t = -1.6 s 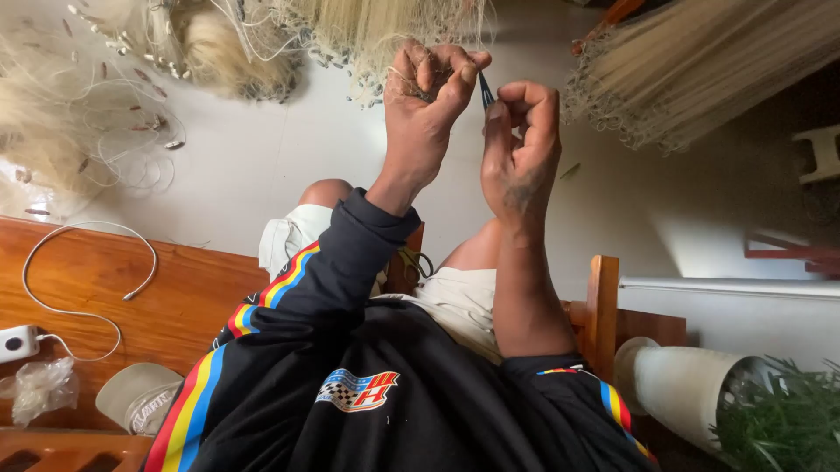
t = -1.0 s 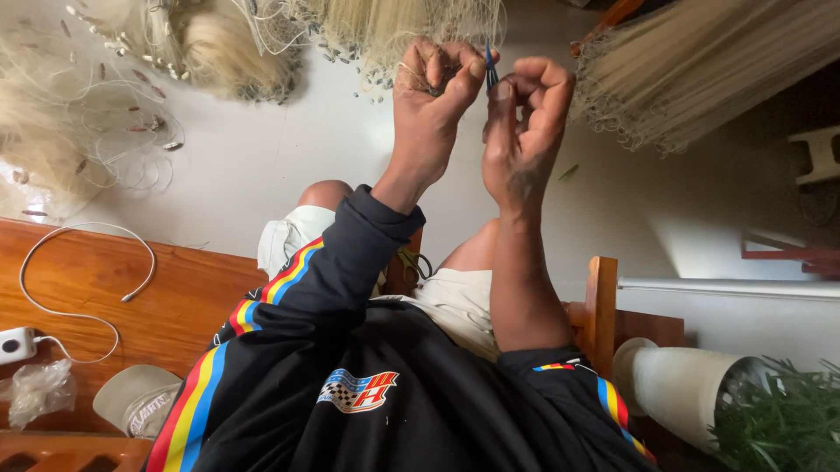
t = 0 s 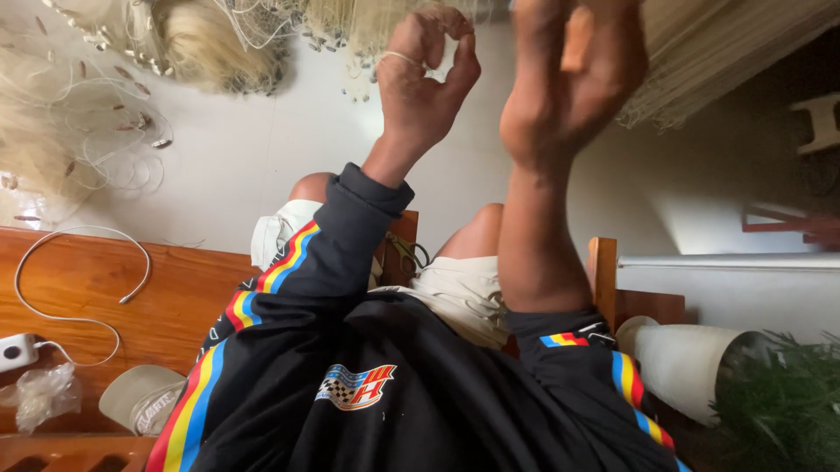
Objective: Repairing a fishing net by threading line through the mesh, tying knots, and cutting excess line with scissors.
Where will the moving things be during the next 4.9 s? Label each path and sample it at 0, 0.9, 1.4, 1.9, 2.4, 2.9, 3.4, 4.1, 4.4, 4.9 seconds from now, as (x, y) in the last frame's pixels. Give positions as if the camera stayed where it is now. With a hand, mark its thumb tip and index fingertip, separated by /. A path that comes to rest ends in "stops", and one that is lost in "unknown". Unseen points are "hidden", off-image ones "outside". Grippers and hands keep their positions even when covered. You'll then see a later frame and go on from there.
blue netting needle: hidden (463, 87) (488, 61) (583, 157) (474, 134) (464, 123) (476, 188) (398, 73) (389, 77) (373, 77)
pale fishing net with sinkers: (423, 47) (401, 85) (401, 92) (397, 97) (391, 101) (392, 101) (353, 110) (362, 102) (365, 108) (380, 116)
left hand: (465, 41)/(435, 67) (443, 70)/(404, 87) (444, 78)/(403, 94) (437, 85)/(400, 99) (430, 91)/(394, 99) (429, 90)/(396, 108) (381, 93)/(366, 115) (345, 66)/(342, 100) (351, 70)/(350, 100) (373, 78)/(361, 107)

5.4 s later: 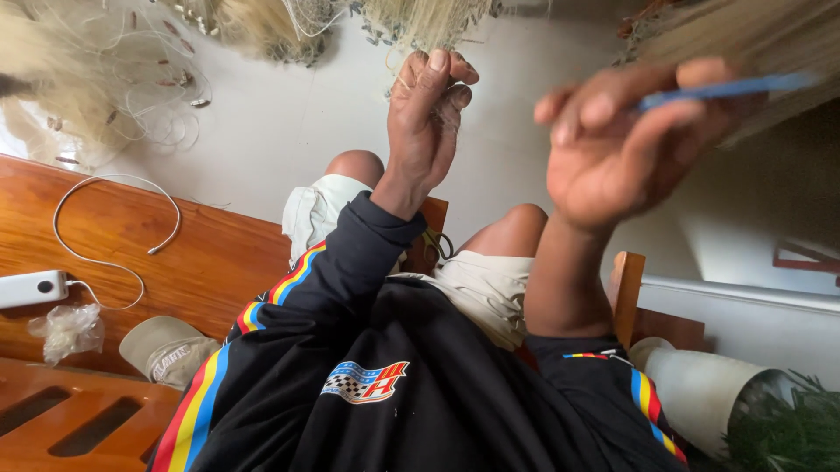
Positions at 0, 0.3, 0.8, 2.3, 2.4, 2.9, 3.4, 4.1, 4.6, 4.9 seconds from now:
blue netting needle: (715, 90) (703, 172) (718, 218) (444, 70) (435, 56) (713, 85) (676, 54) (521, 205) (533, 170) (481, 94)
pale fishing net with sinkers: (441, 100) (443, 101) (412, 87) (429, 101) (430, 99) (425, 97) (396, 83) (389, 94) (406, 104) (393, 107)
left hand: (438, 60)/(433, 86) (442, 66)/(429, 97) (461, 74)/(420, 93) (428, 67)/(416, 91) (428, 61)/(415, 94) (419, 56)/(417, 88) (427, 62)/(444, 64) (442, 83)/(402, 111) (410, 69)/(417, 74) (425, 87)/(407, 105)
right hand: (679, 105)/(691, 73) (692, 181)/(688, 153) (679, 215)/(690, 195) (447, 78)/(450, 36) (437, 65)/(428, 40) (674, 102)/(695, 59) (695, 50)/(717, 20) (501, 220)/(499, 219) (520, 182)/(518, 165) (505, 90)/(497, 84)

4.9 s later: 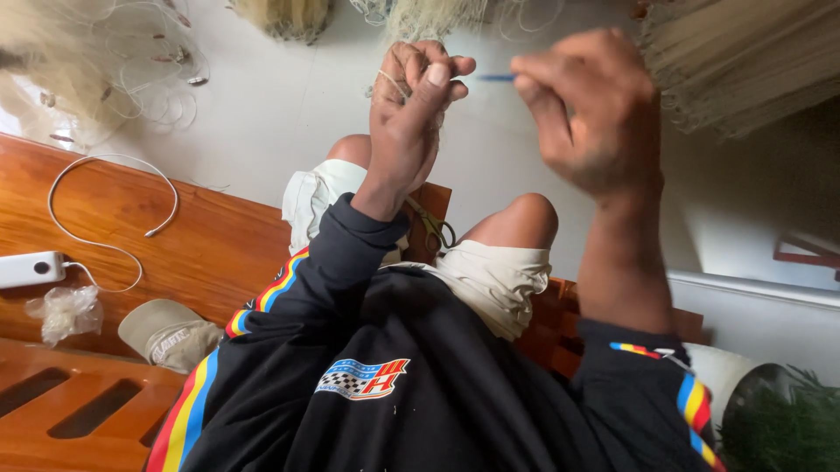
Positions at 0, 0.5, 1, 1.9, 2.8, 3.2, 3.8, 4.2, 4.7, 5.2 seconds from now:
blue netting needle: (499, 77) (502, 44) (502, 55) (540, 237) (478, 46) (487, 50) (593, 30) (524, 86) (538, 36) (518, 49)
pale fishing net with sinkers: (404, 89) (412, 76) (442, 101) (428, 90) (436, 86) (428, 91) (425, 95) (426, 92) (426, 97) (418, 104)
left hand: (439, 69)/(418, 87) (449, 52)/(428, 72) (444, 44)/(442, 57) (479, 87)/(432, 89) (430, 33)/(458, 49) (430, 51)/(434, 74) (464, 86)/(434, 94) (468, 79)/(432, 94) (473, 84)/(430, 101) (464, 93)/(423, 108)
right hand: (525, 73)/(517, 67) (527, 27)/(524, 36) (539, 32)/(522, 34) (537, 251)/(521, 207) (480, 43)/(476, 11) (494, 42)/(497, 15) (584, 46)/(595, 30) (500, 92)/(533, 115) (502, 36)/(491, 62) (479, 48)/(465, 73)

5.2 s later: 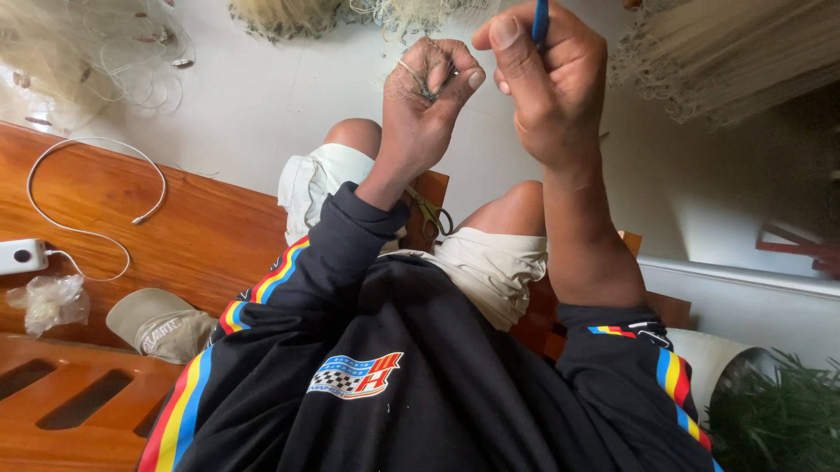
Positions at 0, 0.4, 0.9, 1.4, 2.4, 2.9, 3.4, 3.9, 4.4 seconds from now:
blue netting needle: (539, 24) (515, 90) (508, 39) (487, 38) (499, 36) (562, 111) (623, 183) (533, 169) (519, 100)
pale fishing net with sinkers: (428, 84) (425, 88) (433, 77) (437, 70) (460, 78) (427, 50) (415, 58) (406, 79) (442, 83)
left hand: (476, 72)/(433, 88) (479, 77)/(443, 92) (442, 35)/(432, 55) (449, 22)/(442, 45) (466, 16)/(475, 41) (461, 30)/(458, 58) (462, 48)/(428, 76) (454, 71)/(421, 86) (435, 43)/(444, 67)
right hand: (500, 21)/(481, 50) (480, 88)/(473, 91) (521, 44)/(518, 29) (503, 40)/(498, 30) (507, 51)/outside unknown

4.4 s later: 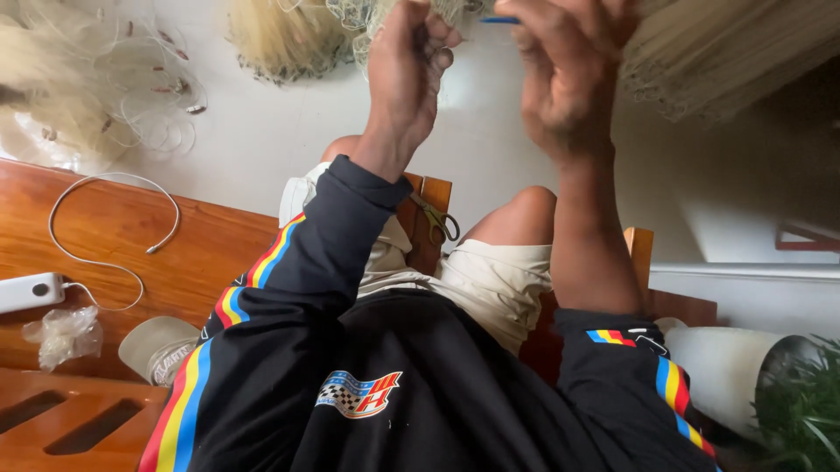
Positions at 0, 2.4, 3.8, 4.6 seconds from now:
blue netting needle: (500, 20) (573, 39) (557, 113) (487, 67)
pale fishing net with sinkers: (430, 45) (437, 32) (421, 43) (425, 3)
left hand: (421, 5)/(432, 29) (474, 9)/(482, 23) (463, 46)/(458, 51) outside
right hand: (520, 32)/(499, 15) (610, 28)/outside (555, 114)/(554, 86) (479, 171)/(480, 161)

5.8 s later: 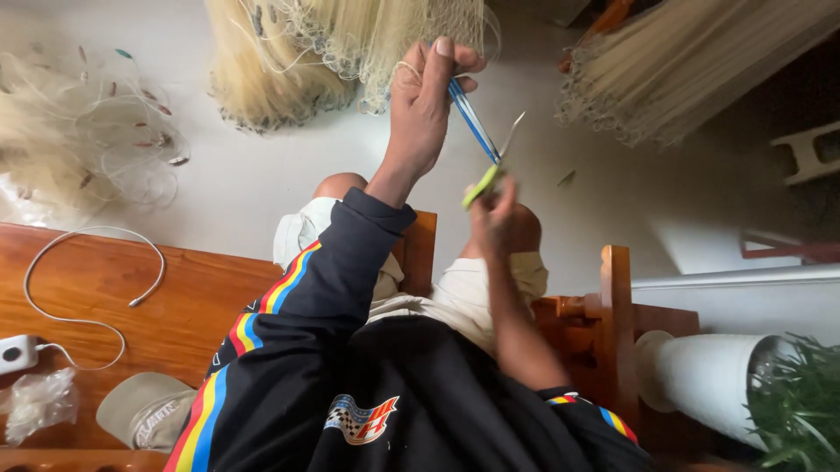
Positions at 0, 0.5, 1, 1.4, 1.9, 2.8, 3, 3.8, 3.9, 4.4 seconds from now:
blue netting needle: (472, 118) (468, 123) (500, 125) (500, 122) (496, 126) (466, 113) (463, 109) (497, 114) (501, 112) (493, 218)
green-handled scissors: (492, 170) (532, 115) (570, 115) (582, 101) (580, 92) (470, 193) (416, 247) hidden hidden hidden
pale fishing net with sinkers: (409, 60) (405, 60) (440, 61) (440, 57) (438, 61) (413, 61) (408, 62) (460, 72) (464, 67) (470, 58)
left hand: (443, 45)/(466, 62) (444, 47)/(468, 60) (481, 49)/(496, 63) (479, 46)/(489, 61) (479, 49)/(493, 54) (438, 47)/(456, 54) (426, 57)/(445, 62) (485, 84)/(495, 85) (486, 87)/(499, 84) (474, 163)/(494, 154)
right hand: (471, 190)/(498, 172) (545, 123)/(559, 82) (566, 114)/(583, 72) (575, 106)/(581, 61) (580, 97)/(581, 50) (459, 207)/(462, 189) (425, 257)/(424, 229) (511, 122)/(523, 113) (503, 122)/(513, 112) (523, 192)/(489, 208)

